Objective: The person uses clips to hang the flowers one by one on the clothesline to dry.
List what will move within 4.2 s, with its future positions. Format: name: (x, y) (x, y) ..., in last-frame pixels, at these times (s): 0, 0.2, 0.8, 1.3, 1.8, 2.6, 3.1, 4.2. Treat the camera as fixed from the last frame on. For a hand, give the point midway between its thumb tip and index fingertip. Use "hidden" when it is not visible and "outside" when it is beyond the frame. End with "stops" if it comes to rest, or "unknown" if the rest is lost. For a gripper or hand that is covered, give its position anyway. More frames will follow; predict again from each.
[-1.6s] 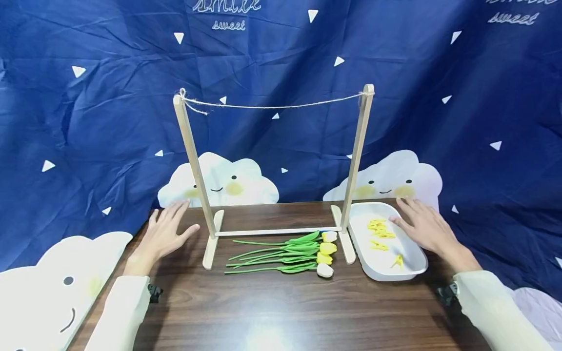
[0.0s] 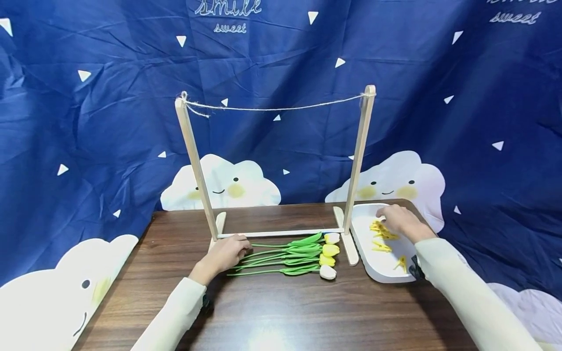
pale yellow tulip: (290, 245) (290, 245) (290, 245) (290, 246) (293, 241) (294, 228) (293, 220) (266, 195)
yellow clothespin: (378, 224) (379, 224) (379, 225) (379, 223) (374, 214) (380, 189) (378, 176) (364, 148)
left hand: (255, 250) (257, 250) (259, 247) (258, 246) (259, 240) (269, 218) (275, 200) (269, 169)
right hand: (386, 219) (386, 224) (388, 231) (386, 228) (380, 212) (385, 190) (382, 173) (364, 145)

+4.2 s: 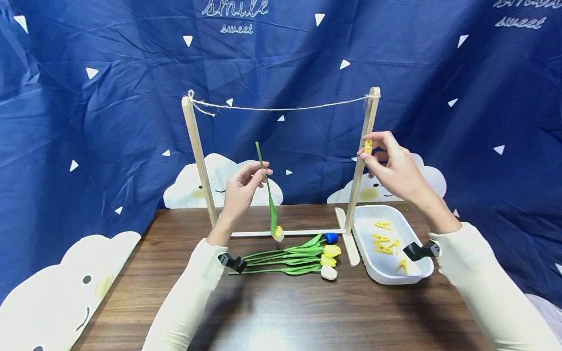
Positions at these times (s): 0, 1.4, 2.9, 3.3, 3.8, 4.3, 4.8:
pale yellow tulip: (270, 194) (228, 151) stops
yellow clothespin: (368, 149) (269, 121) (214, 100) (215, 105) stops
left hand: (273, 168) (233, 120) (227, 115) (226, 118) (226, 119) (223, 132) (228, 162)
right hand: (368, 147) (275, 114) (223, 87) (224, 94) (236, 86) (280, 96) (337, 125)

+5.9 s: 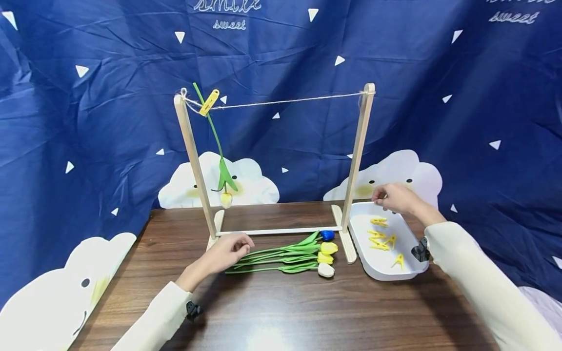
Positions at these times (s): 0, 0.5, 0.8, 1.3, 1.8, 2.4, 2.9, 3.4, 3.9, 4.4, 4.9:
white tulip: (284, 269) (284, 269) (284, 269) (285, 270) (287, 268) (287, 264) (282, 257) (278, 249) (272, 238) (267, 219) (261, 212)
yellow clothespin: (376, 235) (376, 235) (376, 235) (373, 233) (372, 231) (370, 225) (370, 218) (367, 209) (367, 193) (369, 179) (370, 167)
left hand: (257, 247) (257, 269) (254, 272) (251, 272) (252, 266) (254, 256) (259, 239) (262, 223) (266, 211) (271, 201) (267, 184)
right hand: (380, 202) (379, 220) (376, 229) (373, 233) (374, 232) (376, 225) (374, 219) (369, 211) (368, 194) (374, 175) (369, 163)

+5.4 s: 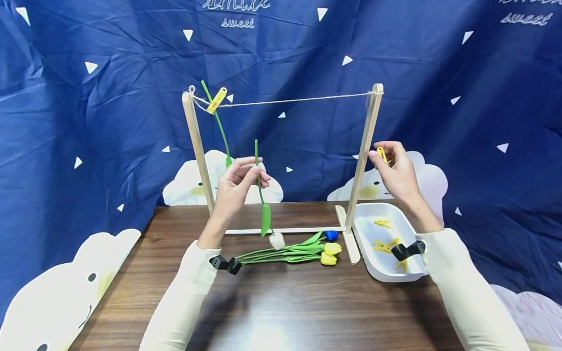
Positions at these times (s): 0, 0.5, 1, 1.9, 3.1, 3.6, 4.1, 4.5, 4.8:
white tulip: (262, 197) (248, 180) (249, 171) (242, 151) (243, 148) stops
yellow clothespin: (382, 156) (357, 154) (322, 151) (266, 120) (240, 101) stops
left hand: (267, 165) (261, 147) (258, 139) (247, 121) (246, 117) (247, 117) (248, 118) (246, 122) (243, 135)
right hand: (381, 150) (356, 152) (324, 151) (274, 116) (253, 91) (251, 96) (251, 96) (264, 96) (290, 104)

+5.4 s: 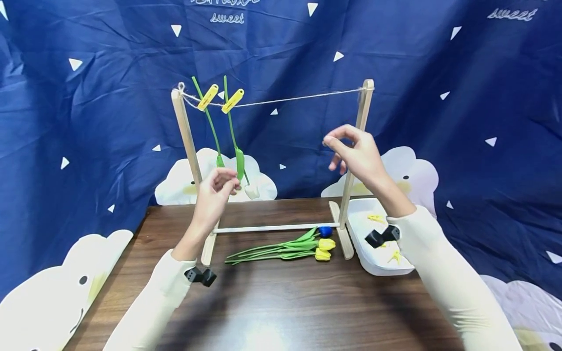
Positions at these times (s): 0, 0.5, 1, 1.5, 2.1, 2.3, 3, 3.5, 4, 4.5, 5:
bright yellow tulip: (284, 245) (284, 245) (284, 245) (284, 245) (286, 243) (285, 242) (286, 242) (285, 237) (275, 232) (272, 224) (262, 223)
yellow clothespin: (376, 218) (376, 218) (376, 218) (376, 218) (374, 219) (373, 219) (373, 219) (373, 208) (372, 197) (370, 191) (366, 179)
left hand: (242, 177) (245, 218) (249, 243) (250, 252) (251, 245) (250, 244) (248, 239) (250, 227) (254, 206) (263, 204) (263, 193)
right hand: (331, 140) (364, 166) (380, 192) (382, 211) (382, 222) (382, 222) (382, 220) (380, 207) (378, 197) (375, 189) (372, 174)

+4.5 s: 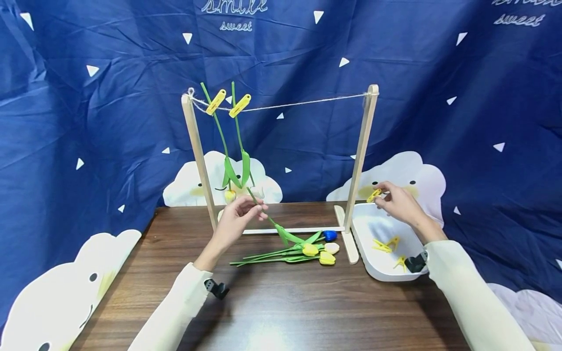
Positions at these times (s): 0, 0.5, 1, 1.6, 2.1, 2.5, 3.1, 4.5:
bright yellow tulip: (276, 225) (267, 223) (267, 202) (264, 171) (264, 157) (262, 153) stops
yellow clothespin: (375, 195) (370, 182) (359, 164) (314, 148) (285, 114) (273, 99) (262, 108) (264, 107)
left hand: (268, 206) (268, 195) (271, 177) (271, 145) (272, 126) (270, 119) (269, 120) (253, 155)
right hand: (380, 193) (377, 177) (365, 159) (323, 143) (297, 107) (285, 91) (273, 99) (347, 131)

